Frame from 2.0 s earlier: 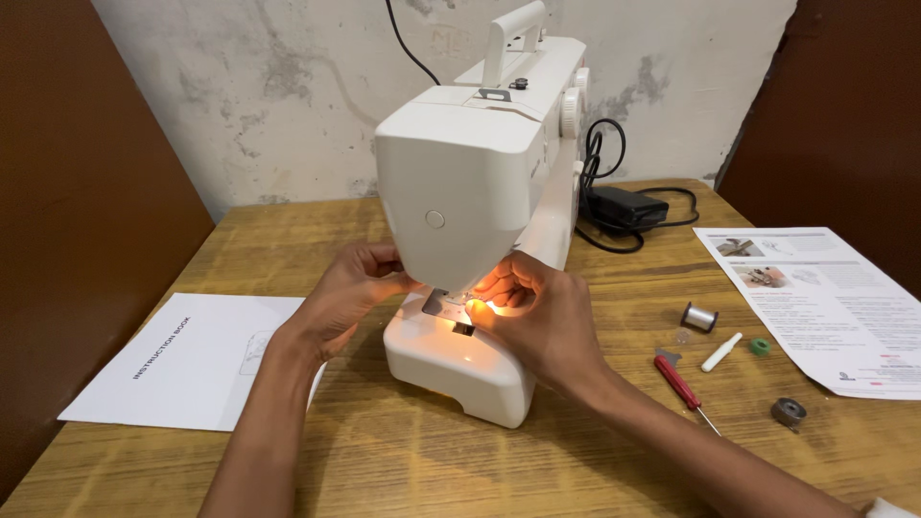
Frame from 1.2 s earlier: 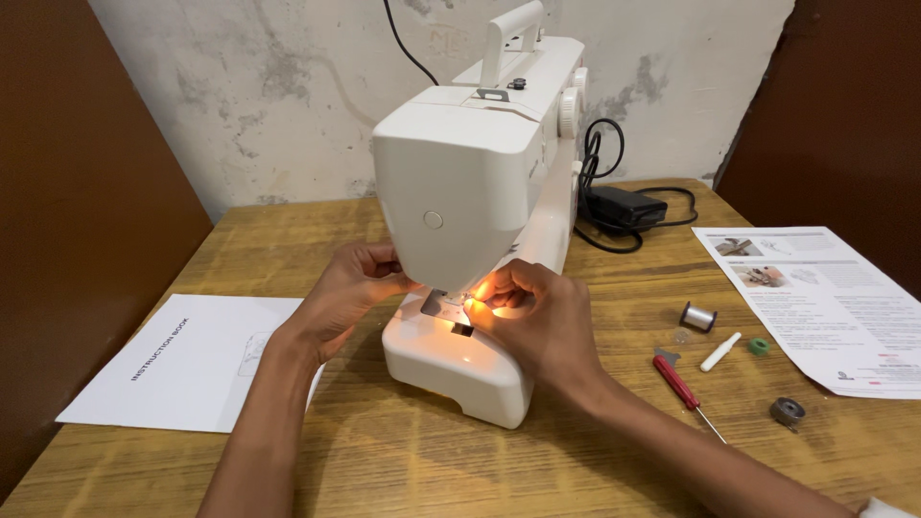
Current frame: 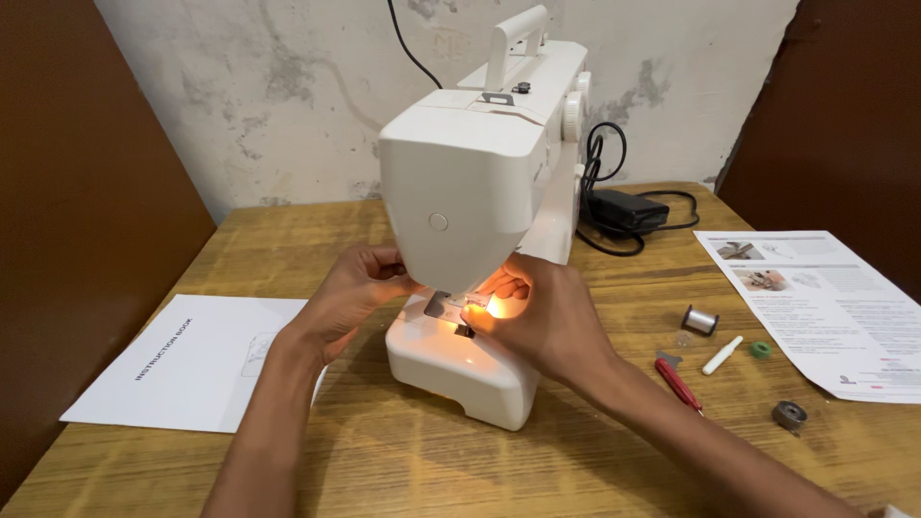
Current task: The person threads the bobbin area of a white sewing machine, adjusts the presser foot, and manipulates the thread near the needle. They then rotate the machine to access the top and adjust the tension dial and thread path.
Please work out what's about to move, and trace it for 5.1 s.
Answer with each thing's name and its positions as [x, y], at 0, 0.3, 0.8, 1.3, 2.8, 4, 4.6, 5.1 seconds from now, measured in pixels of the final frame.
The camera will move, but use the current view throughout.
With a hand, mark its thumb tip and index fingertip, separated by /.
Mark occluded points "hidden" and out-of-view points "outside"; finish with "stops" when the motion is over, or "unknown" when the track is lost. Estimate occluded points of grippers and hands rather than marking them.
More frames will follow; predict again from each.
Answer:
left hand: [428, 286]/[438, 271] [428, 285]/[438, 270] [427, 283]/[439, 268] [426, 285]/[438, 271] [427, 283]/[432, 277] [445, 299]/[413, 307] stops
right hand: [471, 316]/[485, 277] [456, 314]/[462, 282] [466, 319]/[489, 283] [485, 318]/[475, 274] [501, 312]/[480, 268] [487, 304]/[492, 264] [492, 310]/[481, 285] [510, 301]/[501, 274]

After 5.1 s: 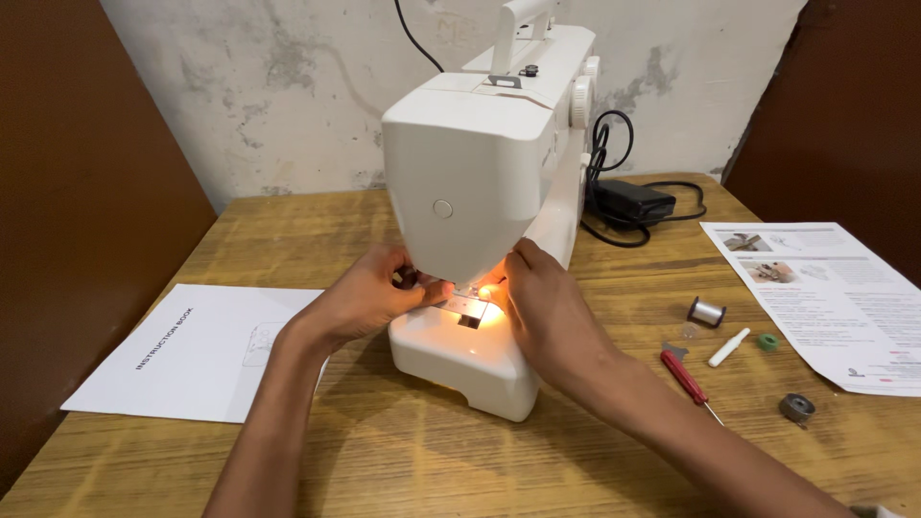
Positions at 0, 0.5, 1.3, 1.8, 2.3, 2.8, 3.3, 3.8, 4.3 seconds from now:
right hand: [514, 294]/[506, 266] [517, 294]/[512, 274] [513, 293]/[510, 270] [526, 298]/[513, 275] [490, 300]/[502, 280] [499, 297]/[497, 259] [491, 294]/[466, 275] [510, 304]/[499, 282] [488, 310]/[499, 271]

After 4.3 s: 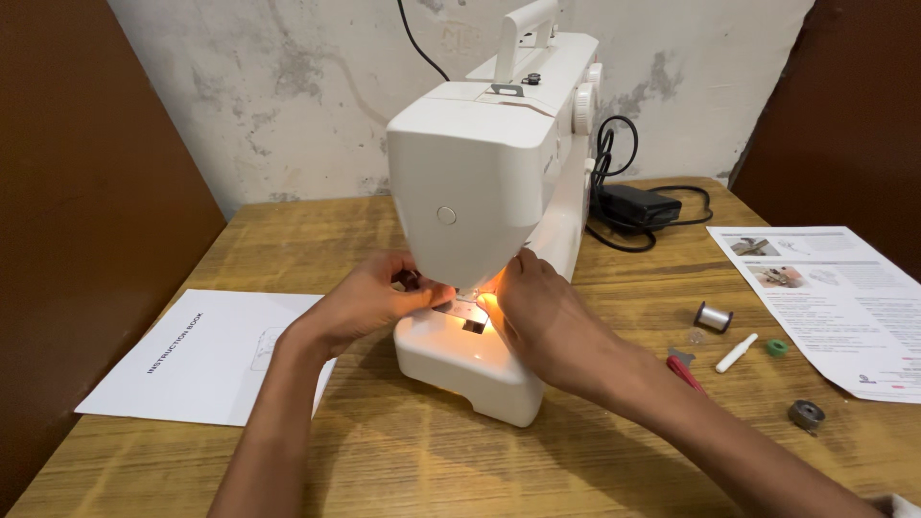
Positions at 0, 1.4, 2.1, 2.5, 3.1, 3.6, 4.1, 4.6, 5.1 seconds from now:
left hand: [448, 296]/[440, 294] [441, 280]/[446, 271] [445, 280]/[446, 280] [443, 282]/[450, 291] [441, 282]/[453, 290] [447, 280]/[451, 297] [444, 277]/[451, 295] [443, 282]/[445, 276] [441, 284]/[448, 272]
right hand: [495, 312]/[506, 274] [504, 316]/[509, 285] [500, 311]/[501, 290] [519, 313]/[512, 290] [512, 310]/[509, 286] [507, 305]/[513, 281] [515, 306]/[516, 274] [510, 310]/[505, 274] [494, 307]/[498, 274]

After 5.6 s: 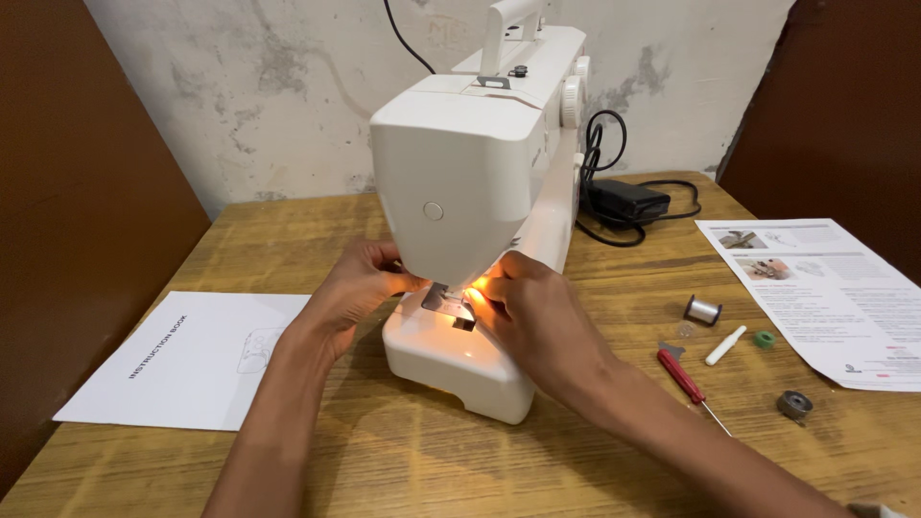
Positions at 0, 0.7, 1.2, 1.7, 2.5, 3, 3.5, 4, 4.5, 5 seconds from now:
left hand: [429, 282]/[436, 273] [430, 281]/[436, 265] [429, 276]/[435, 270] [421, 275]/[422, 273] [425, 276]/[423, 275] [424, 277]/[424, 275] [435, 296]/[436, 277] [443, 297]/[435, 275] stops
right hand: [477, 304]/[496, 308] [480, 305]/[477, 268] [492, 294]/[496, 264] [484, 307]/[494, 294] [471, 309]/[479, 280] [476, 305]/[482, 290] [478, 302]/[486, 289] stops

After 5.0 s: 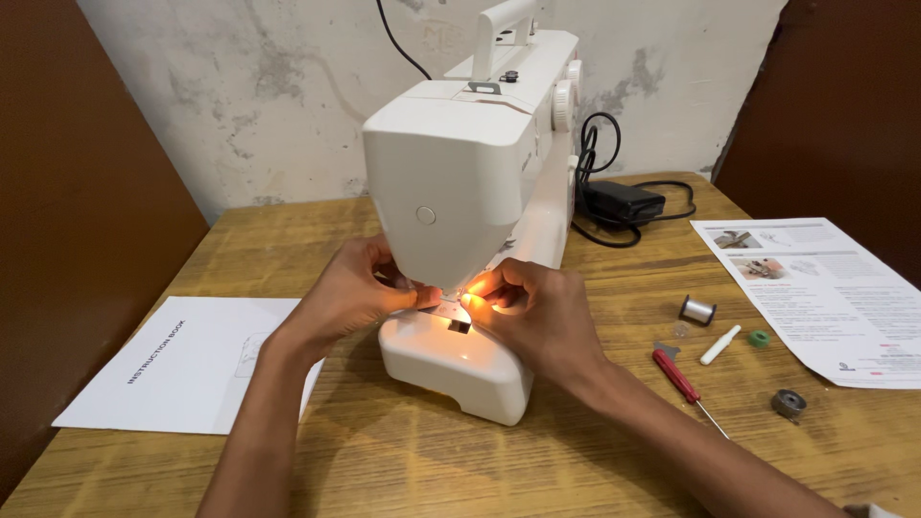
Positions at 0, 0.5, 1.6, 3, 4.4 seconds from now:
left hand: [437, 302]/[423, 292] [425, 279]/[430, 266] [415, 259]/[426, 251] [410, 254]/[415, 262] [428, 278]/[429, 266]
right hand: [473, 302]/[485, 294] [489, 285]/[494, 266] [540, 236]/[541, 226] [563, 439]/[531, 439] [493, 274]/[483, 243]

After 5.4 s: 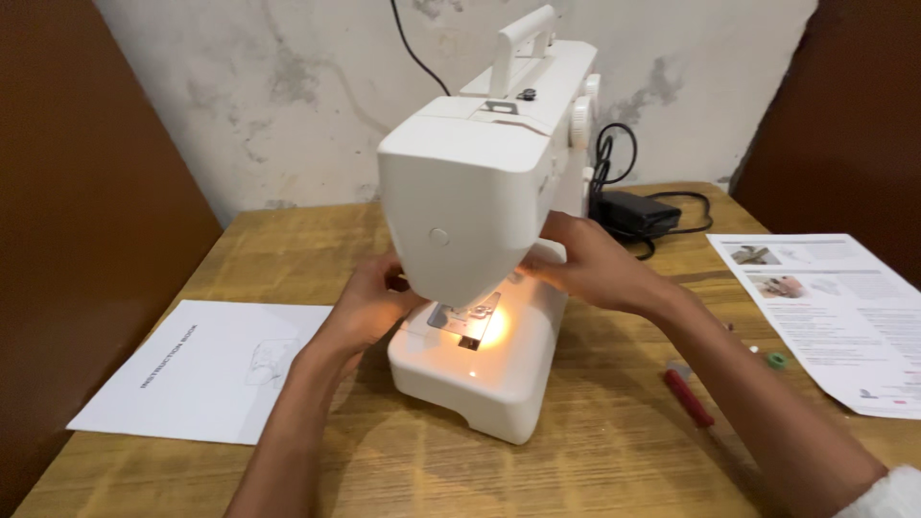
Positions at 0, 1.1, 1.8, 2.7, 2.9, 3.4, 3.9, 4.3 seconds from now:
white sewing machine: [498, 227] [498, 227] [498, 227] [498, 227] [498, 227] [498, 227] [498, 227] [523, 241]
left hand: [440, 294]/[439, 272] [410, 358]/[365, 315] [534, 407]/[381, 355] [527, 405]/[375, 345] [520, 409]/[370, 341] [494, 420]/[353, 331] [471, 426]/[346, 317] [451, 431]/[369, 298]
right hand: [522, 266]/[515, 238] [577, 261]/[582, 253] [607, 164]/[594, 160] [606, 139]/[591, 151] [615, 145]/[595, 159] [649, 163]/[625, 191] [677, 175]/[652, 207] [691, 193]/[669, 230]

